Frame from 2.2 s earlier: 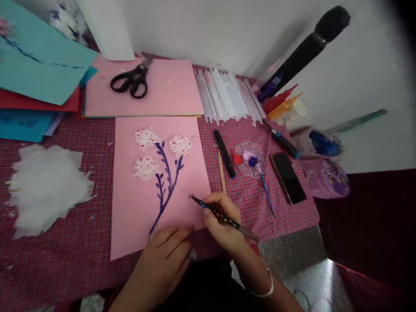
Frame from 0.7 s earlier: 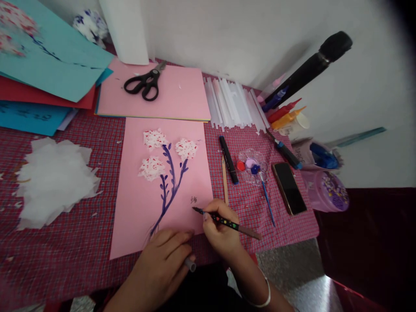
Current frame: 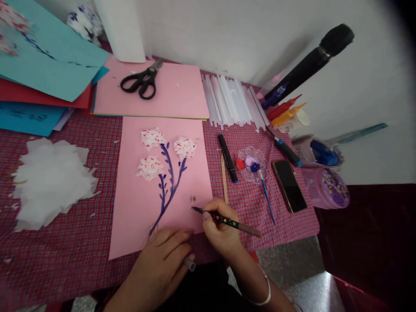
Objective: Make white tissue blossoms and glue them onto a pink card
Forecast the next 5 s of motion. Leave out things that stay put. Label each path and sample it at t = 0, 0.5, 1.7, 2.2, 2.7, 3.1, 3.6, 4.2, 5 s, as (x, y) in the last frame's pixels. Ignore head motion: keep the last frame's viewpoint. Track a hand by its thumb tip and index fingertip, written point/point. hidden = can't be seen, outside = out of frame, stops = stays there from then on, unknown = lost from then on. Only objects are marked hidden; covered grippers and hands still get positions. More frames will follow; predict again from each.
black dotted brush pen: (226, 221) (226, 223) (229, 221) (228, 221) (230, 222) (233, 221) (238, 224) (229, 238) (228, 236)
translucent pen cap: (189, 263) (189, 264) (190, 265) (190, 265) (190, 265) (190, 265) (190, 265) (195, 273) (195, 273)
left hand: (189, 252)/(195, 250) (189, 253)/(194, 251) (188, 253)/(194, 251) (188, 253)/(193, 251) (187, 253)/(193, 252) (188, 253)/(194, 251) (188, 254)/(194, 252) (189, 262)/(194, 258) (189, 261)/(195, 257)
right hand: (208, 216)/(205, 217) (206, 219)/(204, 220) (210, 216)/(208, 219) (209, 216)/(207, 218) (210, 214)/(209, 216) (212, 214)/(211, 218) (220, 215)/(215, 214) (210, 229)/(207, 230) (210, 228)/(207, 227)

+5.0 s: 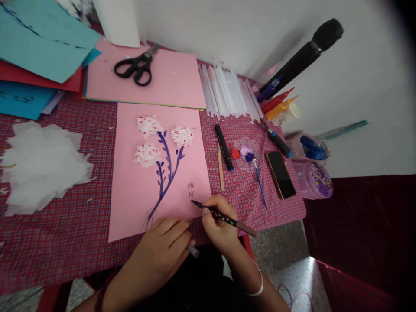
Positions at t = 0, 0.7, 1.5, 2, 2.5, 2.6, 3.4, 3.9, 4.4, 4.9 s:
black dotted brush pen: (224, 218) (226, 218) (228, 220) (227, 220) (229, 221) (230, 220) (256, 264) (251, 270) (232, 274) outside
translucent pen cap: (193, 251) (193, 251) (193, 251) (193, 250) (193, 250) (192, 250) (194, 248) (194, 258) outside outside
left hand: (188, 241)/(193, 238) (188, 241)/(192, 238) (188, 240)/(192, 238) (188, 241)/(192, 238) (189, 240)/(193, 237) (189, 240)/(193, 238) (189, 246)/(188, 246) (185, 260)/(184, 264) outside outside
right hand: (207, 212)/(204, 211) (208, 213)/(206, 212) (209, 212)/(208, 213) (209, 212)/(207, 212) (210, 214)/(209, 216) (211, 210)/(210, 210) (234, 263)/(234, 270) (230, 275)/(232, 282) outside/(226, 304) unknown

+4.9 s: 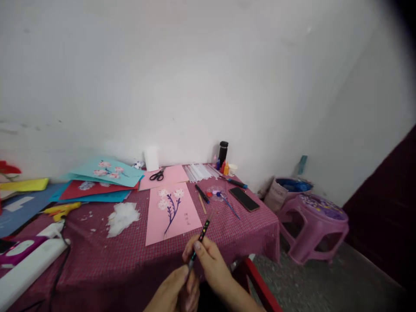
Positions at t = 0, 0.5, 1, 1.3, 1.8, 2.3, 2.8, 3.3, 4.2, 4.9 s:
pink card with tissue blossoms: (171, 211) (171, 211) (171, 211) (174, 212) (170, 213) (173, 179) (176, 177) (177, 177) (169, 185) (154, 172)
black dotted brush pen: (201, 238) (205, 201) (196, 178) stops
left hand: (187, 265)/(188, 290) (164, 250)/(164, 260) (143, 217)/(141, 217) (152, 204)/(150, 205) (157, 206)/(157, 205) (151, 194)/(155, 193) (156, 200)/(157, 199) (160, 202)/(162, 200) (158, 203)/(161, 200) (154, 192)/(153, 189)
right hand: (197, 243)/(190, 256) (201, 204)/(201, 209) (194, 190)/(192, 185) (198, 211)/(195, 206) (201, 202)/(200, 196) (193, 185)/(190, 184) (194, 191)/(193, 191) (198, 189)/(196, 190) (192, 194)/(190, 196) (196, 190)/(195, 189)

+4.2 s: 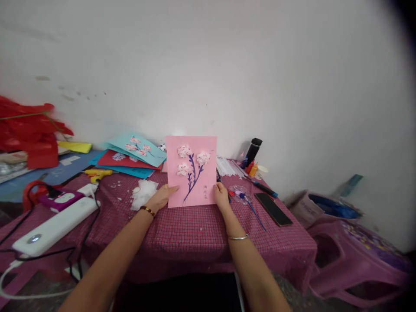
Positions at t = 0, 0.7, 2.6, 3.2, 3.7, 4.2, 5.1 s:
pink card with tissue blossoms: (192, 171) (179, 154) (141, 141) stops
left hand: (181, 187)/(182, 184) (177, 175)/(177, 171) unknown
right hand: (216, 186)/(213, 187) (221, 182)/(219, 181) (203, 193)/(199, 193) (201, 194)/(196, 195) (202, 193)/(196, 193) stops

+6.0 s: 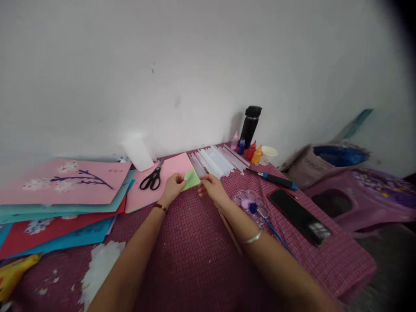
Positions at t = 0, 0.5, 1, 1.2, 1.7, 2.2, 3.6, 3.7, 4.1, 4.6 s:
stack of colored paper with pink top sheet: (161, 181) (154, 183) stops
left hand: (184, 182)/(183, 182) (185, 181)/(182, 183) (177, 176)/(176, 179) (183, 180)/(178, 180) (182, 178)/(178, 180) (179, 177)/(176, 180) (176, 182)/(174, 183) (177, 180)/(175, 183) (176, 177)/(175, 180) (173, 178)/(163, 166)
right hand: (201, 182)/(199, 181) (187, 171)/(185, 173) (187, 172)/(186, 166) (187, 172)/(187, 166) (179, 175)/(184, 173) (183, 176)/(184, 173) (186, 177)/(187, 176) (185, 176)/(187, 175) (191, 171)/(192, 169) (190, 171)/(189, 176)

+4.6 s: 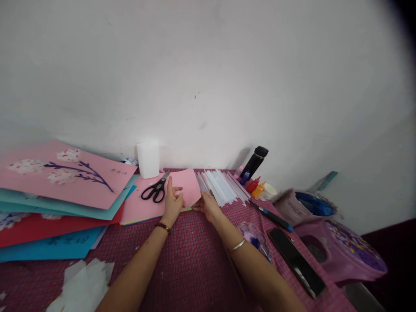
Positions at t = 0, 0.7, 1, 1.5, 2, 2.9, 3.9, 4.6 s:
left hand: (183, 194)/(174, 179) (193, 195)/(190, 189) (188, 195)/(188, 184) (196, 199)/(195, 198) (194, 198)/(194, 196) (194, 197)/(194, 196) (194, 200)/(194, 197) (197, 202)/(194, 198)

